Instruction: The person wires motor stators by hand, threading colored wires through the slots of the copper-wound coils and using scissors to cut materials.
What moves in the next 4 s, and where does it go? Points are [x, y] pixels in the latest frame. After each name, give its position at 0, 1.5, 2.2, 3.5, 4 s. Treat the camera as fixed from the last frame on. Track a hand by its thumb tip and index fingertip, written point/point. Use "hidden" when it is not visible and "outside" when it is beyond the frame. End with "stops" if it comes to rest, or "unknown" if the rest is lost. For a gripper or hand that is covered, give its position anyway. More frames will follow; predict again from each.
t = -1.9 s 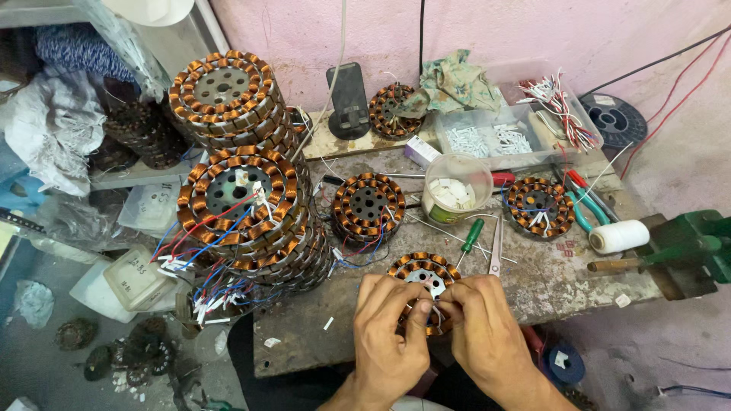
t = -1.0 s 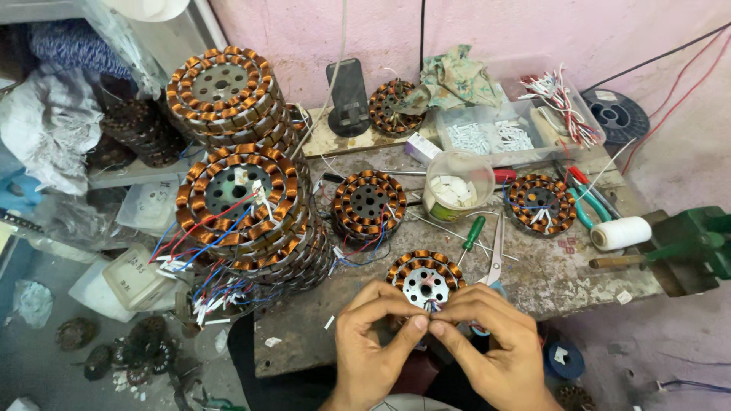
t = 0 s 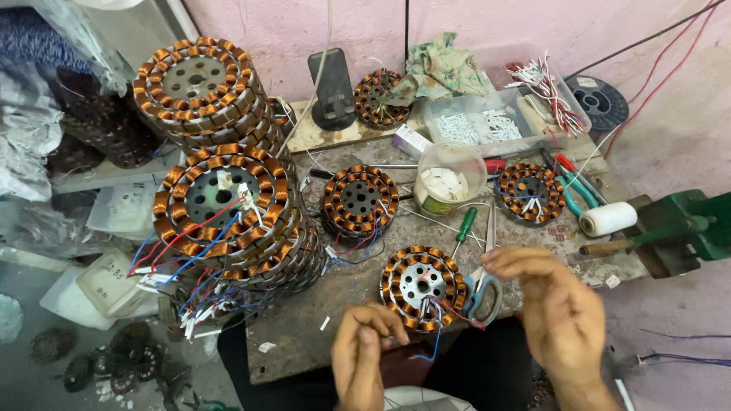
copper-wound stator with colored leads: [423, 288] [525, 183] [536, 189] stops
copper-wound stator with colored leads: [360, 199] [360, 199] [349, 197] [422, 284] [431, 283]
left hand: [367, 328]/[386, 330] [367, 310]/[361, 320] [409, 326]/[382, 297] [398, 317]/[367, 327] [420, 305]/[401, 281]
right hand: [544, 282]/[509, 277] [512, 214]/[530, 161] [392, 239]/[326, 170] [420, 336]/[422, 268] [436, 289]/[432, 267]

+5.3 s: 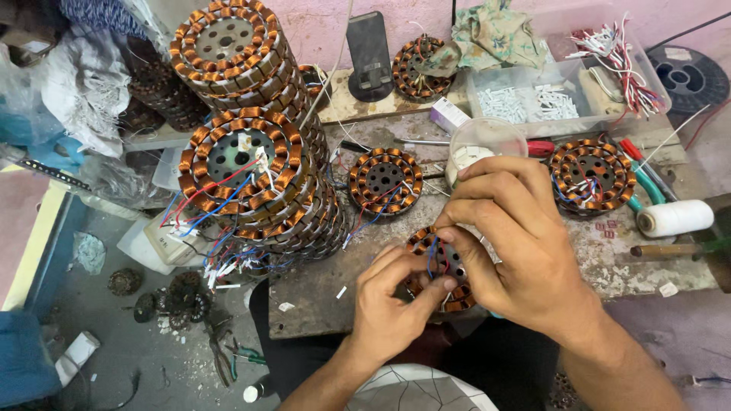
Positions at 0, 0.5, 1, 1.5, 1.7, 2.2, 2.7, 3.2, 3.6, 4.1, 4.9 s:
copper-wound stator with colored leads: [443, 269] [446, 261] [452, 267] [436, 262] [437, 256] [440, 258] [440, 258] [441, 255] [441, 255] [441, 255] [440, 261]
left hand: [450, 284]/[433, 273] [415, 293]/[368, 289] [436, 283]/[444, 270] [424, 284]/[438, 266] [427, 282]/[440, 262] [438, 274]/[441, 267] [443, 276]/[442, 268] [439, 271]/[438, 262] [436, 274]/[438, 266] [437, 272]/[439, 266] [440, 284]/[438, 269]
right hand: [443, 230]/[449, 214] [457, 229]/[467, 197] [433, 317]/[498, 248] [459, 285]/[467, 265] [454, 280]/[461, 267] [453, 278]/[458, 268] [450, 278]/[455, 267] [452, 275]/[457, 267] [452, 276]/[458, 268] [453, 275]/[457, 267] [451, 290]/[453, 277]

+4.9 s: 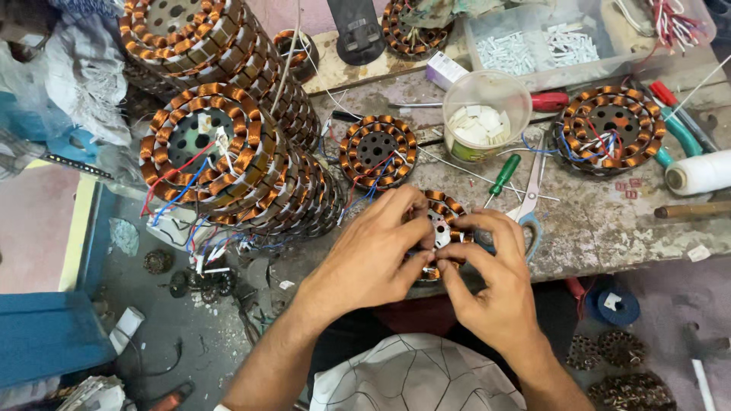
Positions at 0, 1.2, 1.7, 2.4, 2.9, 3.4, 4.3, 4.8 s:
left hand: [426, 259]/[424, 243] [406, 267]/[405, 254] [409, 262]/[409, 257] [412, 269]/[411, 252] [408, 267]/[411, 257] [414, 270]/[414, 254] [403, 269]/[427, 246] [410, 263]/[414, 252]

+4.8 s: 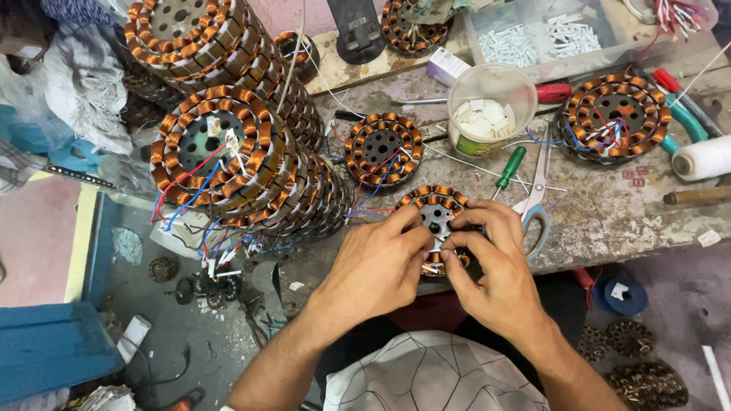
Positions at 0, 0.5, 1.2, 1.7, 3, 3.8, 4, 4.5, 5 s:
copper-wound stator with colored leads: [434, 229] [435, 229] [431, 229] [433, 231] [437, 229] [436, 230] [437, 225] [432, 229] [449, 238]
left hand: [418, 258]/[422, 247] [426, 263]/[433, 245] [421, 260]/[436, 245] [420, 259]/[432, 253] [410, 275]/[418, 258] [415, 282]/[419, 268] [421, 288]/[425, 272] [420, 281]/[430, 263] [433, 277]/[429, 275]
right hand: [447, 256]/[450, 246] [448, 257]/[450, 244] [448, 257]/[449, 245] [443, 283]/[447, 265] [431, 271]/[436, 260] [438, 272]/[443, 260] [443, 269]/[444, 257] [444, 274]/[446, 256] [441, 237]/[429, 175]

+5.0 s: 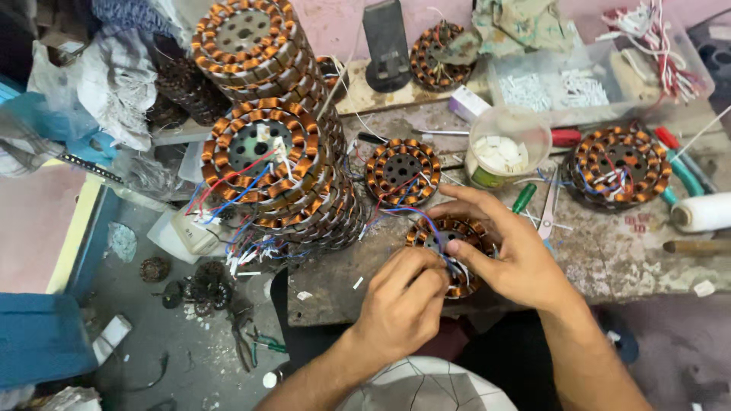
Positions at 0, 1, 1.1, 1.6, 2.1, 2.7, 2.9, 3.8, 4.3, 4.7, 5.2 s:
left hand: [443, 286]/[441, 282] [437, 277]/[424, 265] [438, 268]/[422, 257] [458, 238]/[454, 220] [465, 255]/[462, 225] [457, 250]/[453, 241] [454, 246]/[450, 241] [464, 256]/[463, 241] [466, 258]/[460, 248] [463, 253]/[460, 243] [457, 262]/[451, 253]
right hand: [451, 249]/[443, 190] [450, 205]/[446, 188] [452, 203]/[454, 192] [474, 235]/[477, 222] [501, 245]/[488, 231] [489, 243]/[479, 229] [487, 247]/[478, 234] [496, 254]/[493, 240] [497, 264]/[484, 250] [492, 258]/[496, 245] [522, 256]/[525, 246]

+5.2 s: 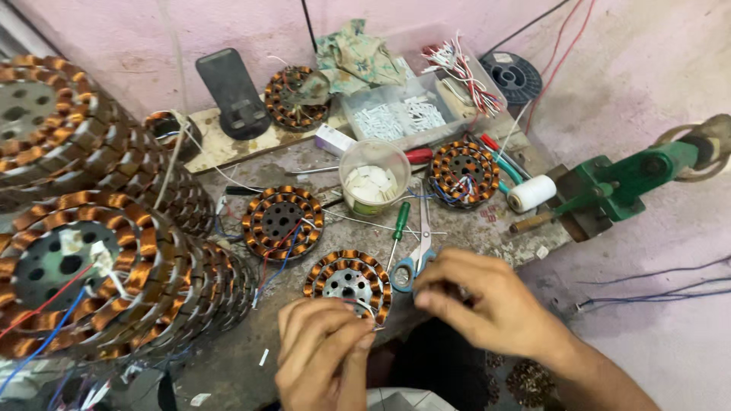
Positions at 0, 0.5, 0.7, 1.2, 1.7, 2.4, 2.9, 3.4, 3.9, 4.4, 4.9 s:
tiny red tag: hidden hidden hidden hidden hidden [381, 308] [373, 307] [377, 306] [377, 310] [378, 321] [375, 327]
left hand: [375, 330]/[366, 323] [340, 336]/[348, 331] [351, 329]/[356, 322] [393, 337]/[387, 314] [360, 321]/[359, 312] [359, 311]/[356, 301] [366, 316]/[355, 307] [368, 317]/[359, 302] [372, 321]/[363, 306] [368, 328]/[360, 319] [370, 323]/[337, 289]
right hand: [431, 297]/[431, 287] [495, 233]/[496, 222] [491, 221]/[492, 216] [406, 320]/[408, 302] [414, 311]/[397, 304] [404, 303]/[410, 280] [383, 312]/[390, 305] [390, 314]/[389, 308] [402, 317]/[386, 311] [395, 328]/[392, 323] [401, 331]/[408, 289]

